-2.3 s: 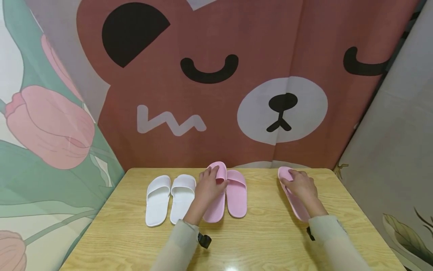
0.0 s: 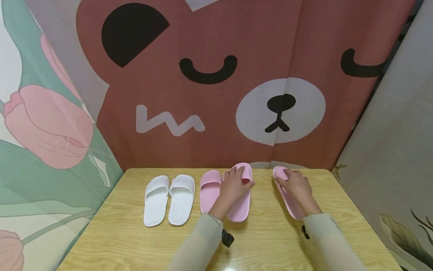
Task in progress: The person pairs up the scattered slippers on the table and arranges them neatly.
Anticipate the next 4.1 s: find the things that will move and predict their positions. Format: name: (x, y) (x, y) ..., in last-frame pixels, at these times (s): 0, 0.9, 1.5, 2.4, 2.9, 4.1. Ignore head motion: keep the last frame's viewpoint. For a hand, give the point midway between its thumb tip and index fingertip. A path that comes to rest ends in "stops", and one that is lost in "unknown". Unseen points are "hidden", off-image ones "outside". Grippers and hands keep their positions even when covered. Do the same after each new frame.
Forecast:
pink slipper: (240, 192) (250, 193) (255, 196) (261, 197) stops
left hand: (251, 175) (262, 177) (268, 179) (272, 181) (271, 183) (271, 186)

